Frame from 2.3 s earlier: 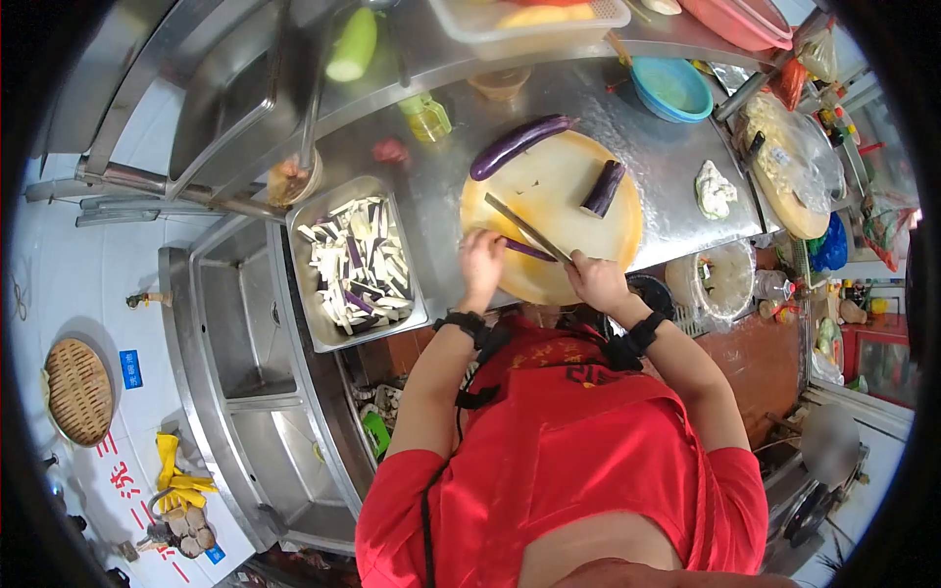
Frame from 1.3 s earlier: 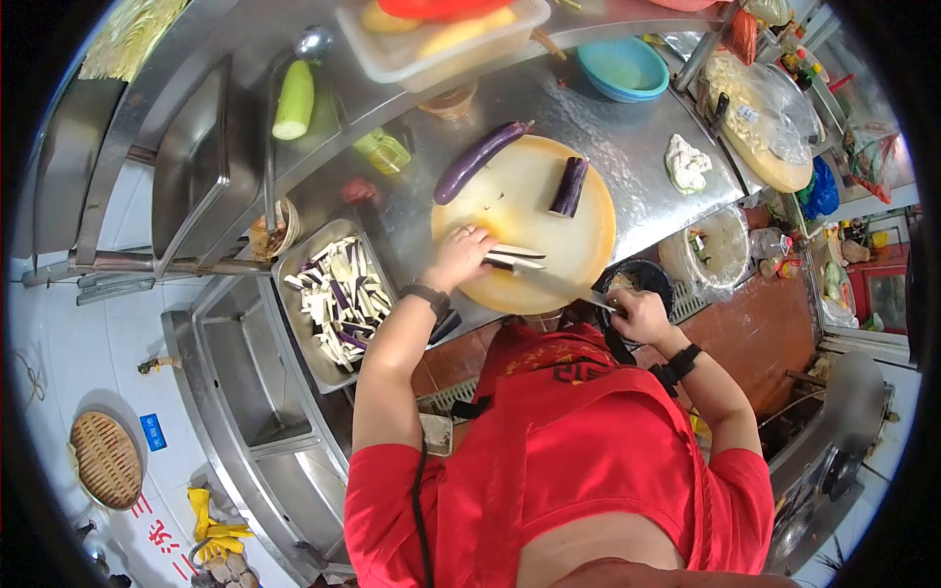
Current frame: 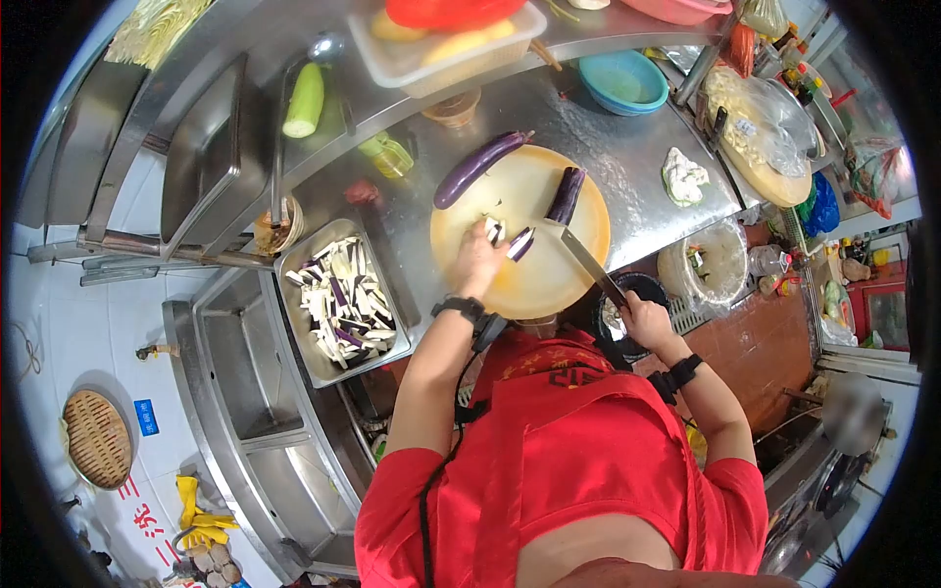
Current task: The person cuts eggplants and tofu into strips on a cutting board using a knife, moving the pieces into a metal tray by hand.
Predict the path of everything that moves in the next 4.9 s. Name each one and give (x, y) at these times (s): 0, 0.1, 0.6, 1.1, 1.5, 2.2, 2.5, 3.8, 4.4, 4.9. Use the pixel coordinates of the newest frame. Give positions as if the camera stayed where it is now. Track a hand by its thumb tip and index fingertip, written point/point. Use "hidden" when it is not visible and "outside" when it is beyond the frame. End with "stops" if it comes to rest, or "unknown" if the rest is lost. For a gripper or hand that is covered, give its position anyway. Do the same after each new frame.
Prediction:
kitchen cleaver: (582, 256) (582, 256) (590, 262) (590, 259) (587, 255) (587, 258) (588, 257) (607, 269) stops
whole long purple eggplant: (478, 165) (478, 165) (478, 165) (478, 165) (478, 165) (478, 165) (478, 165) (398, 201) (363, 82) (363, 82)
handful of purple-skinned eggplant strips: (503, 235) (516, 236) (527, 249) (354, 296) hidden hidden hidden hidden hidden hidden
small purple eggplant sliver: hidden hidden hidden (521, 263) (521, 263) (521, 255) (400, 260) hidden hidden hidden
left hand: (504, 244)/(483, 225) (519, 249)/(498, 222) (530, 265)/(526, 240) (369, 309)/(355, 296) (353, 295)/(338, 276) (524, 264)/(516, 257) (403, 262)/(398, 259) (379, 266)/(421, 245) (362, 122)/(350, 106) (572, 223)/(561, 192)

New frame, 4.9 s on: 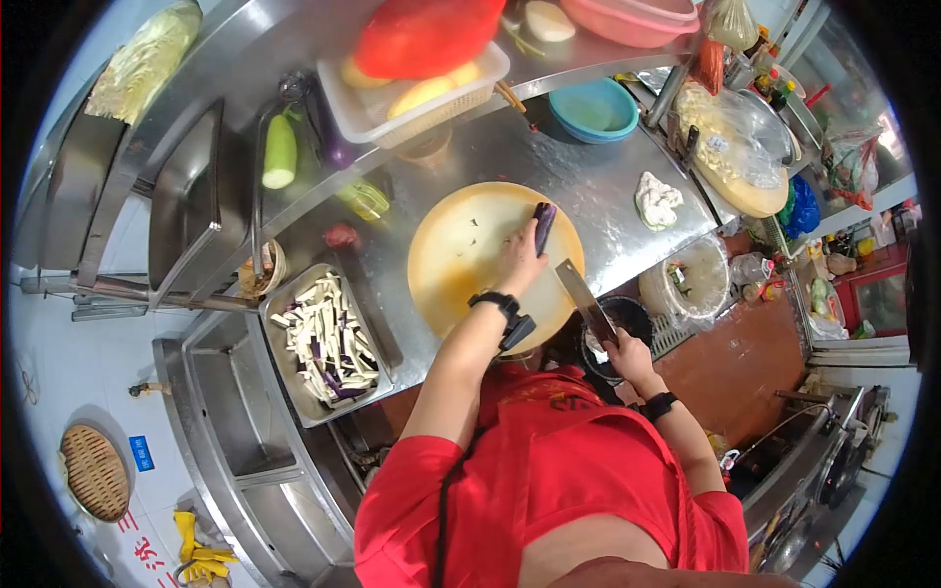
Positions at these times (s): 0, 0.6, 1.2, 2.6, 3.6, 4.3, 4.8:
kitchen cleaver: (582, 298) (521, 296) (522, 293) (488, 289) (524, 280) (500, 294) (490, 294)
short eggplant section: (543, 228) (480, 307) (488, 302) (494, 303) (473, 311) (483, 299) (483, 300)
left hand: (546, 258)/(534, 228) (469, 304)/(460, 291) (470, 296)/(465, 289) (477, 299)/(469, 295) (482, 302)/(469, 275) (470, 299)/(453, 289) (472, 299)/(455, 288)
right hand: (608, 344)/(618, 340) (566, 337)/(567, 328) (561, 335)/(564, 327) (530, 315)/(538, 308) (559, 312)/(563, 309) (547, 324)/(554, 318) (537, 320)/(543, 313)

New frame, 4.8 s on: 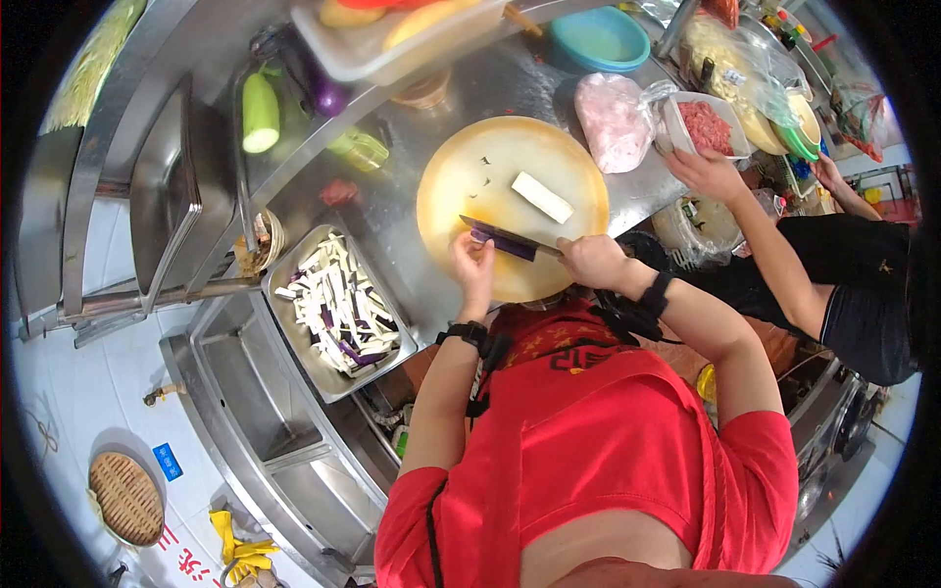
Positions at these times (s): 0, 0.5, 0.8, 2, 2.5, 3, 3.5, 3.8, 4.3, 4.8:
kitchen cleaver: (512, 237) (515, 242) (523, 238) (503, 236) (534, 253) (525, 246) (516, 248) (499, 246) (500, 245) (528, 218)
short eggplant section: (503, 244) (507, 246) (509, 247) (509, 245) (506, 257) (517, 261) (515, 261) (513, 263) (514, 263) hidden
left hand: (492, 244)/(472, 234) (490, 247)/(476, 238) (488, 245)/(479, 237) (489, 244)/(477, 239) (482, 255)/(475, 246) (496, 268)/(490, 257) (491, 264)/(487, 261) (490, 264)/(488, 262) (489, 260)/(486, 263) (495, 225)/(479, 217)
right hand: (566, 262)/(571, 254) (566, 270)/(568, 260) (570, 266)/(574, 257) (562, 257)/(564, 251) (588, 283)/(593, 274) (575, 275)/(583, 264) (564, 274)/(573, 264) (549, 270)/(556, 259) (547, 272)/(557, 262) (573, 245)/(582, 235)

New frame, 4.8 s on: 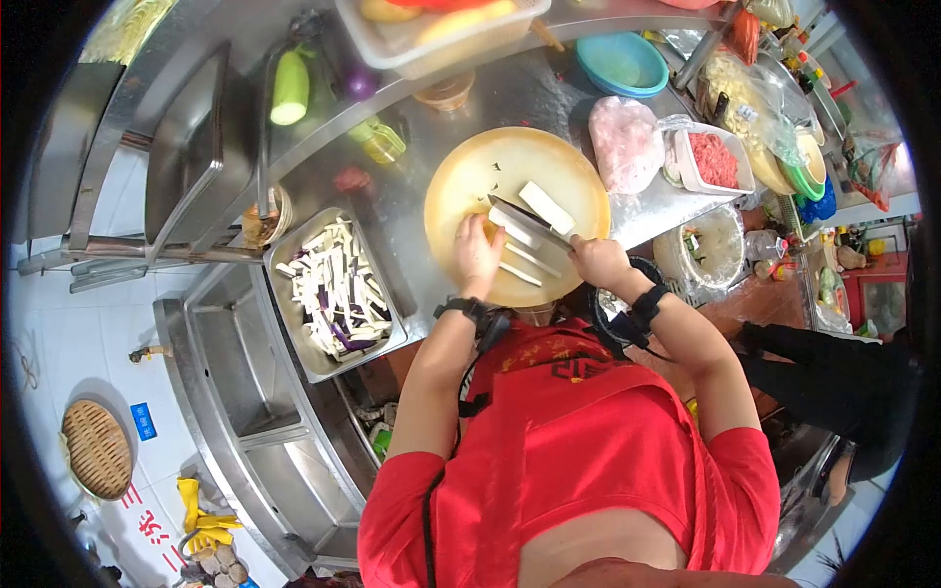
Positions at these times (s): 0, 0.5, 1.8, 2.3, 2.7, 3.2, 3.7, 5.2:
kitchen cleaver: (531, 225) (527, 225) (514, 225) (554, 258) (538, 286) (546, 241) (512, 241) (535, 274)
white eggplant slab: (513, 226) (508, 232) (510, 214) (510, 214) (512, 235) (514, 255) (509, 251) hidden
bunch of white eggplant strips: (526, 266) (526, 266) (526, 266) (526, 266) (522, 267) (537, 223) stops
left hand: (499, 229)/(484, 219) (498, 228)/(486, 219) (503, 236)/(487, 227) (485, 216)/(479, 203) (498, 216)/(504, 206) (495, 259)/(502, 245) (498, 265)/(500, 257) (545, 200)/(552, 195)
right hand: (572, 256)/(581, 248) (569, 256)/(578, 250) (558, 259)/(562, 254) (603, 290)/(609, 280) (584, 309)/(589, 299) (583, 275)/(591, 269) (553, 272)/(563, 266) (562, 295)/(564, 288)

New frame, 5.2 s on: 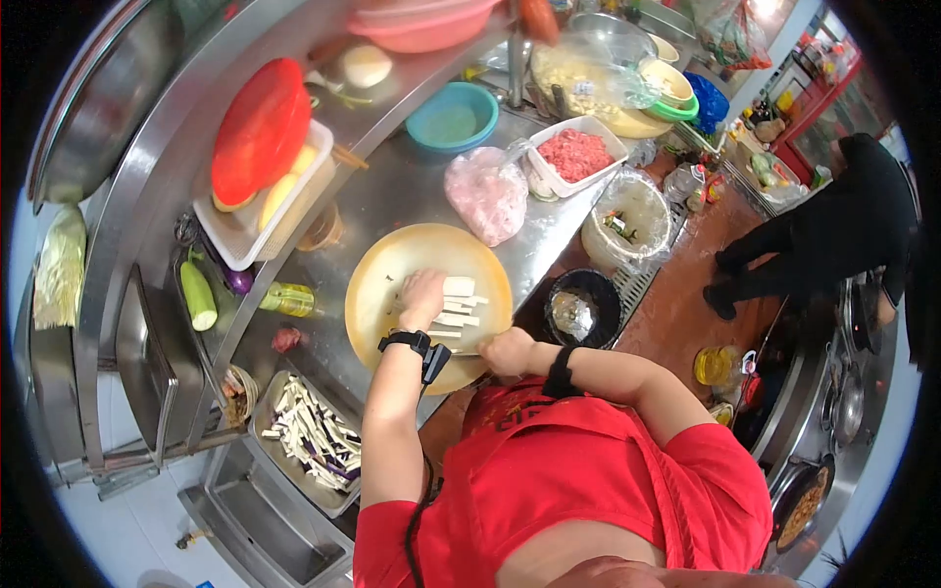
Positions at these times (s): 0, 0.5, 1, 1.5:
kitchen cleaver: (459, 354) (442, 318) (427, 338) (429, 341)
eggplant slab with purple back: (450, 287) (390, 339) (427, 349) (427, 350)
bunch of white eggplant strips: (457, 313) (447, 296) (436, 304) (436, 304)
left hand: (437, 287)/(443, 279) (404, 334)/(401, 320) (409, 364)/(402, 363) (412, 359)/(403, 361)
right hand: (490, 360)/(490, 353) (489, 328)/(493, 322) (474, 343)/(481, 333) (473, 348)/(481, 337)

